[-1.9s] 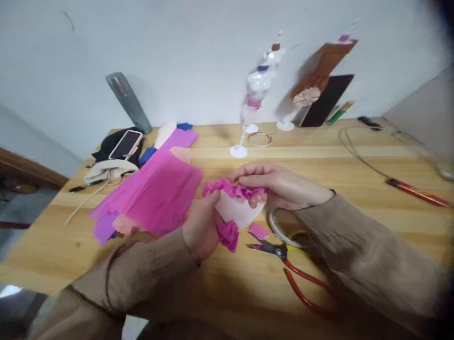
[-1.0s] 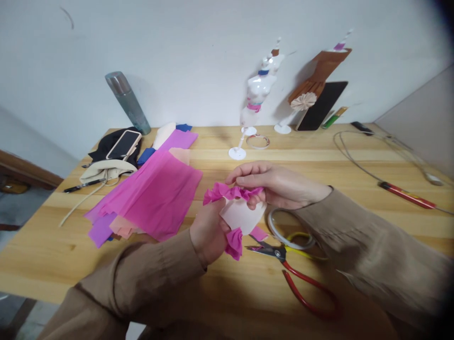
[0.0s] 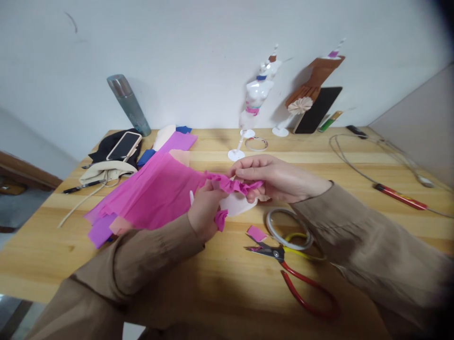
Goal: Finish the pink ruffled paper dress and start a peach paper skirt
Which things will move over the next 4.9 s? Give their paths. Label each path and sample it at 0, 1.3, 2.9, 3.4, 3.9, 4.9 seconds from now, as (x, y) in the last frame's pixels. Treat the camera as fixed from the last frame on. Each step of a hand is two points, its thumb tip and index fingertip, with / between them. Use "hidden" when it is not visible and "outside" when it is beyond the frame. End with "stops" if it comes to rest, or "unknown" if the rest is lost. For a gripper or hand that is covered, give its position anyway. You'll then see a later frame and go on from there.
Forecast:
left hand: (238, 191)/(230, 182) (228, 216)/(223, 220) unknown
right hand: (230, 179)/(232, 178) (235, 225)/(232, 219) (245, 221)/(238, 222) (241, 235)/(240, 239) (243, 232)/(239, 238) (253, 219)/(244, 213)

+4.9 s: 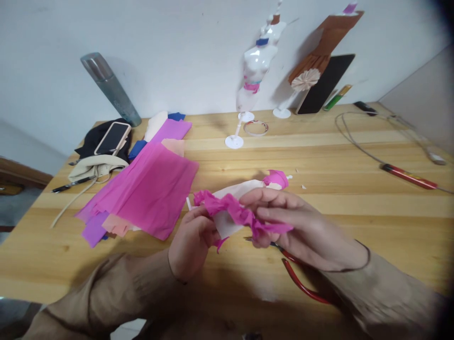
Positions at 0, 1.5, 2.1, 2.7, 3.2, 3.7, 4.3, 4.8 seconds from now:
small mannequin in cream paper dress with pink ruffle: (236, 194) (234, 211) (238, 197) (235, 212) (236, 212) (238, 199) stops
left hand: (221, 223)/(227, 216) (230, 197)/(223, 215) unknown
right hand: (253, 213)/(243, 206) (252, 186)/(243, 169) (264, 224)/(258, 221) (258, 191)/(253, 177) (263, 194)/(257, 186) (265, 235)/(260, 235) (255, 243)/(249, 243) (252, 248)/(245, 246)

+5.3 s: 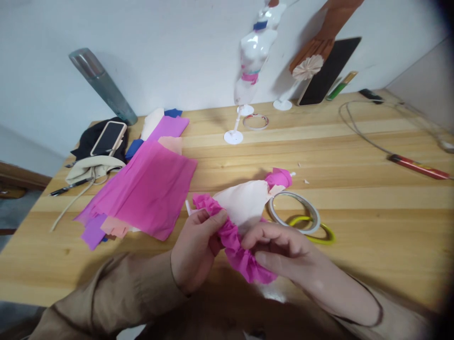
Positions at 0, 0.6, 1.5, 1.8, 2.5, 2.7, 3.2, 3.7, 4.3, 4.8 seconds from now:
small mannequin in cream paper dress with pink ruffle: (240, 201) (240, 200) (240, 200) (239, 199) (238, 197) (238, 197) (238, 196) (237, 194) (235, 185) (233, 182)
left hand: (236, 209)/(225, 223) (224, 203)/(224, 214) (226, 199)/(221, 210) (221, 196)/(220, 216) (224, 208)/(226, 222) (235, 225)/(231, 232) (227, 205)/(217, 222) (221, 193)/(214, 212) (216, 183)/(213, 197) (205, 165)/(222, 190)
right hand: (251, 252)/(246, 251) (255, 253)/(251, 252) (244, 244)/(246, 240) (249, 242)/(245, 237) (235, 235)/(232, 227) (235, 236)/(232, 228) (233, 242)/(234, 232) (234, 245)/(235, 238) (242, 215)/(229, 196) (231, 196)/(229, 199)

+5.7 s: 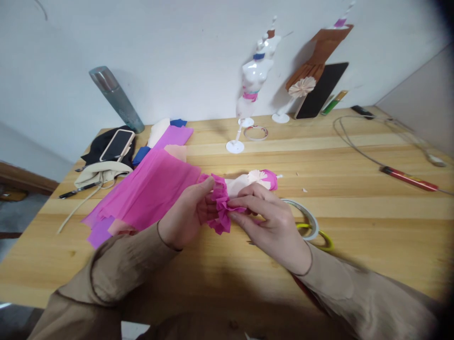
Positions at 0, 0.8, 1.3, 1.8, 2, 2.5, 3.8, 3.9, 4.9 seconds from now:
small mannequin in cream paper dress with pink ruffle: (236, 186) (236, 185) (233, 199) (233, 198) (233, 198) (232, 186) (234, 185) stops
left hand: (220, 176)/(226, 198) (235, 218)/(231, 197) (237, 201)/(229, 205) (230, 188)/(230, 201) (228, 185)/(230, 197) (217, 185)/(223, 195) (215, 180)/(217, 195) (216, 180)/(217, 193) (222, 173)/(215, 194)
right hand: (233, 207)/(225, 208) (233, 200)/(228, 200) (236, 186)/(234, 187) (237, 185)/(237, 185) (237, 187)/(235, 188) (231, 198)/(226, 198) (231, 206)/(225, 209) (231, 207)/(224, 210) (271, 172)/(264, 174)

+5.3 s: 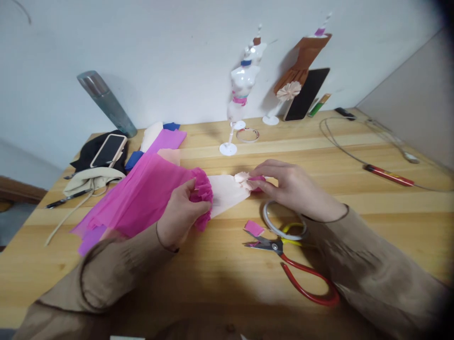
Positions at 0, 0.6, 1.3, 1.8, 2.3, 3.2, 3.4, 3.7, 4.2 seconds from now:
small mannequin in cream paper dress with pink ruffle: (226, 192) (225, 190) (223, 194) (229, 193) (241, 155) (244, 144) stops
left hand: (219, 207)/(210, 196) (216, 199)/(209, 190) (181, 187)/(187, 188) (196, 222)/(199, 210) (205, 186)/(210, 180) (226, 165)/(227, 165) (227, 189)/(221, 184) (217, 172)/(212, 173) (220, 169)/(219, 176)
right hand: (252, 180)/(249, 185) (267, 173)/(262, 172) (264, 181)/(264, 182) (279, 166)/(279, 165) (299, 64)/(311, 52) (254, 80)/(260, 77) (252, 77)/(263, 83) (245, 76)/(260, 83) (309, 83)/(305, 95)

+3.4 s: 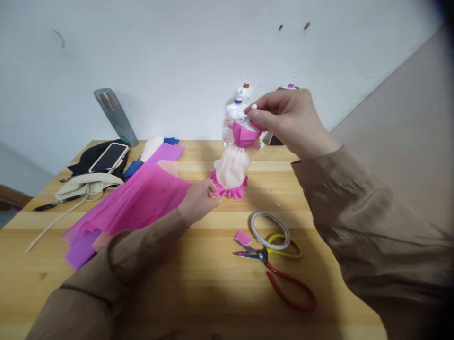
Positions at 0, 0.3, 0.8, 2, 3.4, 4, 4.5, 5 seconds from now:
left hand: (221, 199)/(217, 195) (212, 185)/(208, 185) (215, 182)/(214, 188) (220, 186)/(220, 187) (221, 188)/(221, 186) stops
right hand: (244, 114)/(252, 119) (239, 112)/(250, 119) (283, 123)/(281, 131) (228, 193)/(228, 194) (232, 202)/(224, 195) (231, 201)/(224, 192) (230, 200)/(223, 192) (233, 198)/(226, 193)

